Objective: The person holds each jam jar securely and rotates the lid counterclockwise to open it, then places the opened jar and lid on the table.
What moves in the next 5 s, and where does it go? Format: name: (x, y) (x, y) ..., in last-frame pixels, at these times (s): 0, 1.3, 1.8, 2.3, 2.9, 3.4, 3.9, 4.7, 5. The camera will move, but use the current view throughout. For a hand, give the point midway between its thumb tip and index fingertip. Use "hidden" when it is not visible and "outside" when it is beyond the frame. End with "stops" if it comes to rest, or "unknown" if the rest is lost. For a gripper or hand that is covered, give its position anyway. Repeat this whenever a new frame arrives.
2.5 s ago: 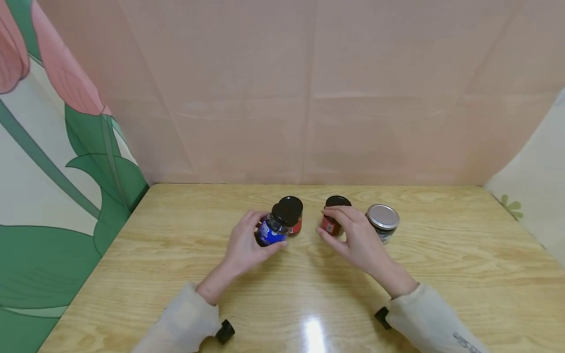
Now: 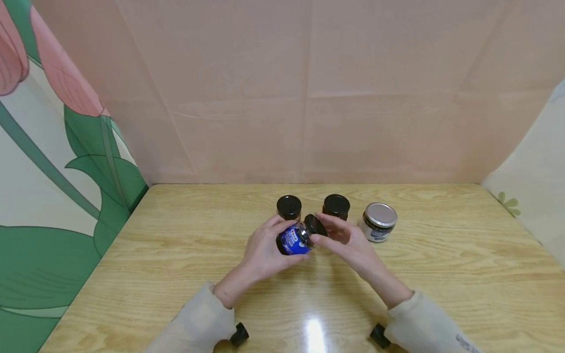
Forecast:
blue-label jam jar: (293, 239) (294, 240) (293, 240) (293, 240) (290, 239) (287, 237) (275, 234) (263, 227) (259, 224)
black lid of the blue-label jar: (315, 226) (316, 227) (315, 226) (315, 226) (313, 226) (315, 224) (314, 227) (307, 236) (301, 245)
left hand: (314, 239) (314, 240) (313, 239) (313, 239) (311, 240) (305, 241) (292, 236) (276, 228) (272, 225)
right hand: (325, 226) (323, 228) (324, 228) (325, 233) (323, 229) (326, 227) (322, 230) (315, 237) (309, 246)

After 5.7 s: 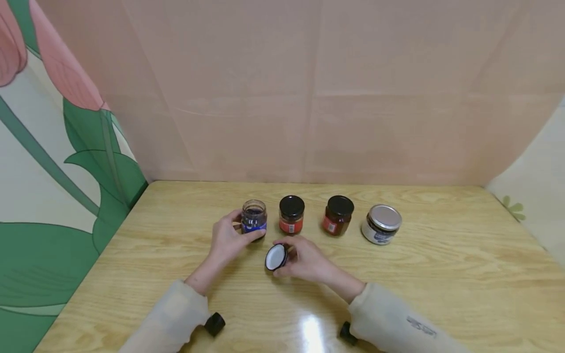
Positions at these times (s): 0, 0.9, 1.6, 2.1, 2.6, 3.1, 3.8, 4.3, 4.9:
black lid of the blue-label jar: (276, 257) (266, 256) (262, 256) (262, 256) (268, 263) stops
left hand: (266, 221) (264, 218) (263, 218) (260, 214) (263, 203) (273, 203) (296, 203) (301, 208) (301, 216)
right hand: (285, 259) (276, 260) (273, 261) (274, 257) (286, 249) (312, 241) (327, 235) (332, 235) (334, 238)

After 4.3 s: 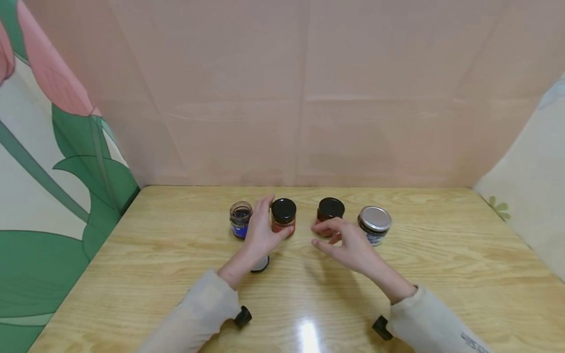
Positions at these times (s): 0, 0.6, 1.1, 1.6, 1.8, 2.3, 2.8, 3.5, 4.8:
red-label jam jar: (283, 223) (283, 223) (284, 225) (288, 224) (288, 226) (289, 235) stops
black lid of the red-label jar: (283, 208) (283, 208) (284, 210) (293, 208) (294, 211) (307, 222) (312, 223) stops
left hand: (294, 211) (294, 219) (296, 223) (300, 222) (300, 226) (306, 235) (307, 236) stops

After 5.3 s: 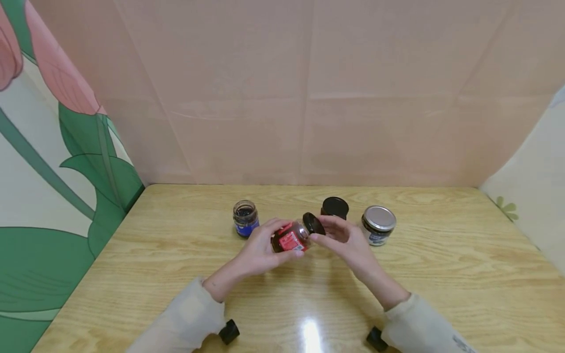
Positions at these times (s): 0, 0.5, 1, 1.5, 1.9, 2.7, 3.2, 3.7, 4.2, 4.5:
red-label jam jar: (290, 237) (290, 236) (292, 237) (289, 236) (292, 237) (294, 235) (292, 234) (291, 230) (286, 223) (287, 223)
black lid of the red-label jar: (314, 225) (313, 221) (313, 220) (310, 220) (313, 222) (317, 217) (322, 218) (327, 219) (328, 221) (326, 224)
left hand: (310, 239) (309, 237) (311, 237) (308, 236) (310, 237) (309, 238) (307, 237) (304, 233) (298, 224) (298, 223)
right hand: (324, 228) (324, 223) (322, 223) (322, 221) (321, 224) (326, 219) (339, 218) (343, 216) stops

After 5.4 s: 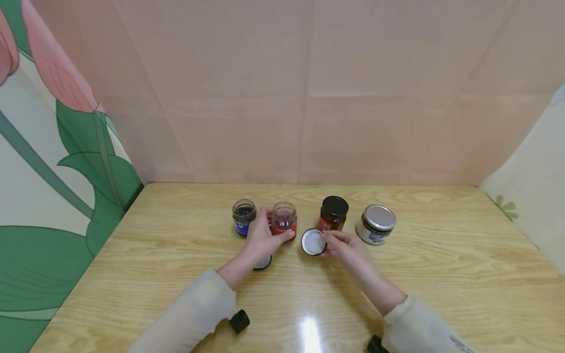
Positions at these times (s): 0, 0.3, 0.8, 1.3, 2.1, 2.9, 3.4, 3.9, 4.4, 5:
black lid of the red-label jar: (313, 242) (310, 245) (302, 249) (295, 253) stops
left hand: (296, 223) (296, 224) (296, 222) (297, 222) (294, 216) (304, 203) (318, 200) (332, 203) (340, 210) (343, 217)
right hand: (333, 235) (327, 239) (319, 243) (312, 246) (312, 250) (330, 240) (345, 239) (356, 240) (361, 240) (363, 241)

